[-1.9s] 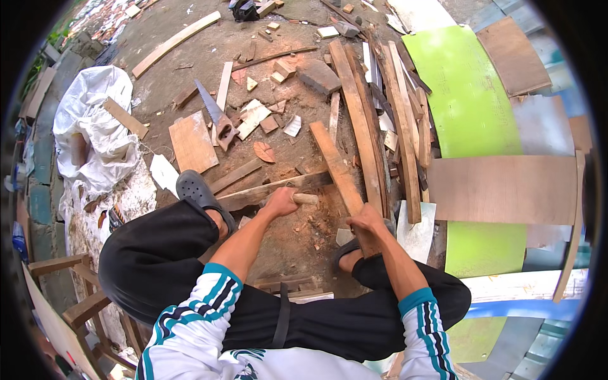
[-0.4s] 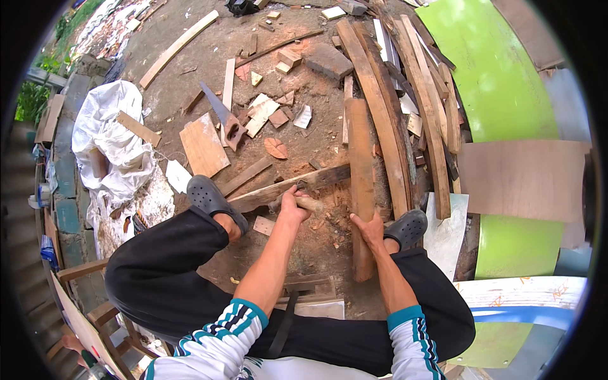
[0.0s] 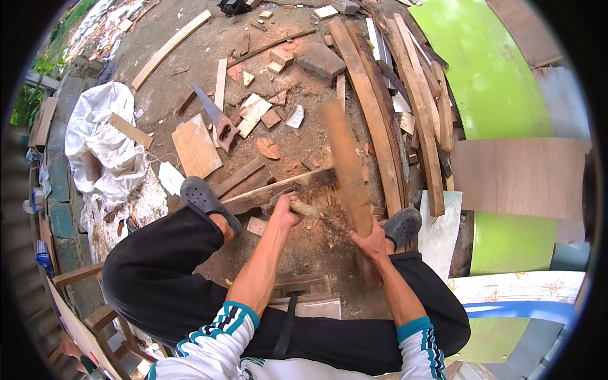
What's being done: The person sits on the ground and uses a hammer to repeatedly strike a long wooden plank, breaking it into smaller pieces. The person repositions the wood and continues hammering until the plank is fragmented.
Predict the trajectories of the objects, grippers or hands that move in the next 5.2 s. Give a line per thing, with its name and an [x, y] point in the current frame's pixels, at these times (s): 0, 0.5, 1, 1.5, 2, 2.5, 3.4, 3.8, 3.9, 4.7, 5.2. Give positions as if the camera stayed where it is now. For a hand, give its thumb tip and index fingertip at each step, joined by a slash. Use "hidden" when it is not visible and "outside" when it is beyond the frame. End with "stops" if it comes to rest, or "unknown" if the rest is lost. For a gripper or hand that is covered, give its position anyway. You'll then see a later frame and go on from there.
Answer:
claw hammer with wooden handle: [297, 205] [292, 204] [290, 203] [283, 206] [281, 202] [280, 200] [273, 205] [282, 200] [287, 198] [283, 196] [275, 193]
flat orange-brown plank: [352, 190] [376, 169] [371, 182] [302, 184] [292, 183] [346, 205] [348, 188] stops
small splintered wood scrap: hidden hidden [376, 214] [376, 214] [376, 214] [376, 214] [370, 210] [367, 208] [370, 208] [272, 190] [256, 201]
left hand: [296, 194]/[294, 195] [293, 192]/[288, 193] [289, 193]/[283, 194] [287, 189]/[280, 191] [284, 190]/[279, 191] [281, 186]/[274, 189] [274, 191]/[276, 193] [282, 191]/[283, 193] [286, 190]/[287, 192] [258, 185]/[275, 188] [251, 197]/[252, 193]
right hand: [352, 233]/[364, 218] [358, 211]/[371, 197] [342, 217]/[355, 201] [316, 233]/[330, 209] [317, 237]/[331, 214] [328, 219]/[351, 216] [363, 216]/[373, 200] [368, 214]/[376, 205] [367, 210]/[378, 204] [281, 199]/[289, 180] [273, 203]/[281, 176]

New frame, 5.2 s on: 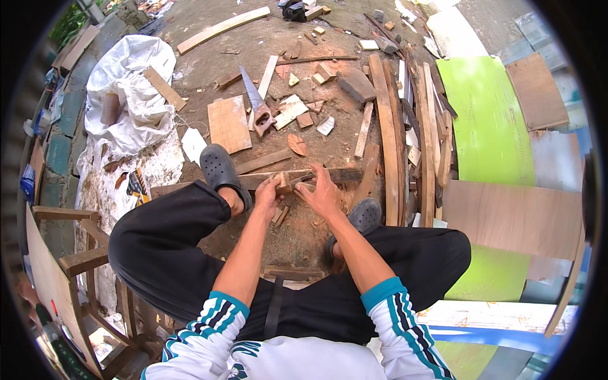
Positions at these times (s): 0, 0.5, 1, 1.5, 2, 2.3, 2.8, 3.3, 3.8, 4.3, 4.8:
claw hammer with wooden handle: [298, 180] [295, 183] [302, 191] [300, 192] [299, 188] [304, 187] [284, 156] [350, 156] [341, 152] [341, 148] [346, 163]
small splintered wood scrap: [283, 181] [264, 217] [281, 222] stops
rectangular wooden block: [326, 70] [326, 70] [326, 70] [326, 70] [326, 70] [326, 70] [326, 70] [326, 70] [326, 70] [321, 76] [262, 176]
left hand: [277, 178]/[275, 176] [264, 214]/[261, 212] [271, 210]/[265, 210] [285, 187]/[281, 189] [280, 197]/[268, 192] [259, 198]/[251, 195] [260, 202]/[256, 201] [285, 170]/[282, 172] [318, 91]/[302, 82] [323, 85]/[316, 66] [267, 185]/[247, 168]
right hand: [301, 185]/[314, 165] [305, 175]/[313, 173] [308, 199]/[316, 196] [308, 200]/[311, 199] [305, 198]/[310, 194] [314, 197]/[314, 186] [289, 174]/[293, 165] [349, 163]/[353, 161] [347, 152]/[347, 155] [347, 147]/[349, 150] [345, 170]/[350, 172]

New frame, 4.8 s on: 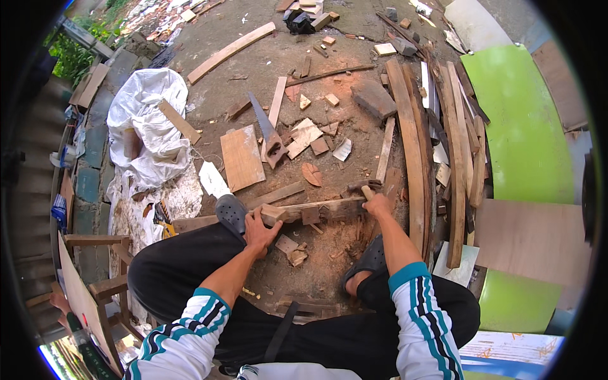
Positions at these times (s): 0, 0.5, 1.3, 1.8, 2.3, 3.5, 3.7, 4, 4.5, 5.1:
claw hammer with wooden handle: [368, 192] [374, 198] [328, 183] [347, 182] [371, 212] [354, 249] [353, 251] [349, 249] [311, 212] [327, 197]
long weathered wooden beam: [288, 213] [288, 213] [266, 210] [273, 208] [285, 202] [295, 200] [296, 200] [300, 198] [279, 201] [269, 208]
rectangular wooden block: [274, 215] [284, 238] [256, 220] [284, 209] [289, 211] [309, 200] [310, 201] [311, 200] [298, 193] [307, 203]
left hand: [281, 223]/[261, 205] [277, 249]/[257, 229] [269, 229]/[253, 209] [290, 227]/[281, 201] [296, 227]/[284, 195] [309, 215]/[303, 183] [312, 216]/[305, 183] [315, 216]/[306, 180] [293, 214]/[283, 182] [307, 214]/[296, 204]
right hand: [367, 200]/[373, 201] [345, 211]/[353, 211] [326, 197]/[338, 197] [339, 198]/[348, 199] [360, 228]/[363, 231] [345, 264]/[350, 272] [343, 266]/[348, 272] [339, 265]/[351, 267] [318, 221]/[326, 220] [337, 187]/[343, 196]

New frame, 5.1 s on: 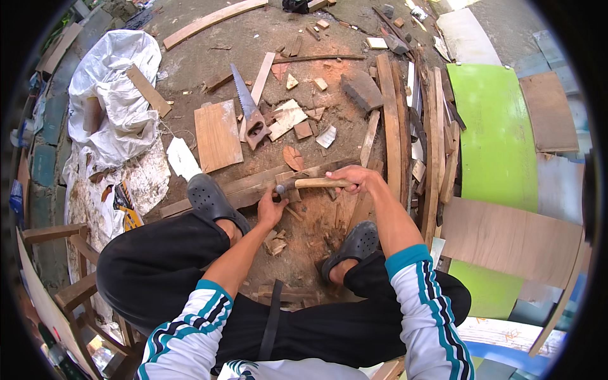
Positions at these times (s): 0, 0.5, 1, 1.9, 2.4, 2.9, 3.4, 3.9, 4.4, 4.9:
left hand: [286, 199]/[273, 187] [283, 197]/[272, 185] [287, 203]/[276, 166] [280, 206]/[274, 172] [285, 205]/[276, 170] [283, 205]/[267, 173] [290, 184]/[279, 182] [298, 176]/[291, 188] [296, 178]/[280, 174] [299, 195]/[293, 184]
right hand: [326, 174]/[328, 183] [325, 172]/[331, 181] [322, 174]/[325, 182] [326, 178]/[329, 183] [328, 175]/[336, 181] [319, 182]/[337, 186] [320, 183]/[344, 189] [316, 185]/[347, 180] [316, 185]/[343, 181] [312, 187]/[336, 194]

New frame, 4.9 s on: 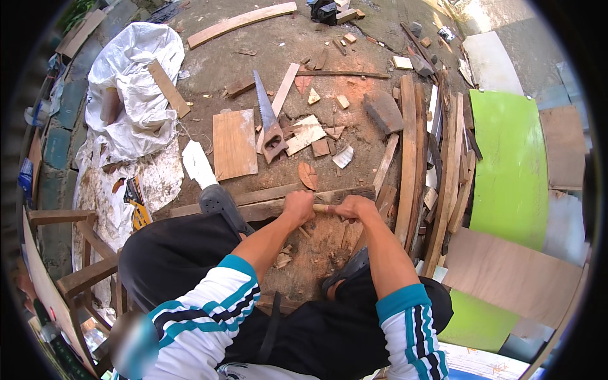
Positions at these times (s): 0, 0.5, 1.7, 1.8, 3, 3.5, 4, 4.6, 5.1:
claw hammer with wooden handle: [321, 208] [325, 209] [310, 211] [313, 212] [305, 211] [304, 212] [236, 205] [308, 186] [300, 190]
left hand: [310, 214]/[306, 203] [318, 213]/[320, 188] [294, 223]/[297, 195] [295, 224]/[297, 196] [288, 193]/[283, 200] [282, 188]/[278, 185] [263, 197]/[253, 183] [285, 191]/[281, 182] [286, 192]/[280, 184]
right hand: [323, 209]/[346, 218] [324, 210]/[354, 211] [315, 218]/[323, 225] [317, 217]/[322, 224] [313, 210]/[309, 213] [342, 189]/[331, 196] [288, 197]/[285, 181] [293, 218]/[298, 210] [320, 197]/[317, 185]

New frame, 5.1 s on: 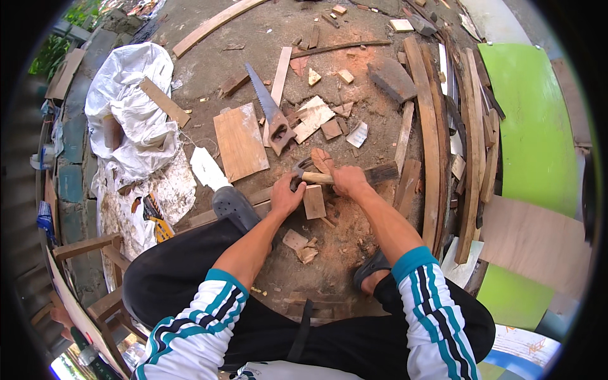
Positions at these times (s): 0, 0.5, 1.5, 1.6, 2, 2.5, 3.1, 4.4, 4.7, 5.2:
claw hammer with wooden handle: [316, 178] [359, 201] [382, 294] [380, 292] [383, 295] [376, 252] [341, 211] [342, 216] [357, 244] [351, 245]
long weathered wooden beam: [268, 206] [268, 206] [268, 206] [268, 206] [268, 206] [268, 206] [268, 206] [268, 206] [268, 206] [286, 204]
rectangular wooden block: [314, 201] [314, 201] [314, 201] [314, 201] [314, 201] [311, 204] [305, 201] [303, 198] [307, 198] [319, 228]
left hand: [301, 182]/[293, 174] [307, 156]/[316, 165] [311, 253]/[310, 257] [316, 234]/[317, 234] [318, 185]/[311, 169] [317, 220]/[308, 184] [315, 217]/[299, 179] [313, 218]/[298, 179] [314, 217]/[305, 187] [297, 211]/[285, 193]
right hand: [338, 182]/[334, 169] [390, 206]/[389, 201] [403, 304]/[404, 296] [402, 303]/[404, 296] [402, 306]/[404, 300] [381, 273]/[391, 268] [341, 230]/[349, 222] [338, 233]/[343, 241] [347, 255]/[349, 263] [339, 251]/[340, 256]

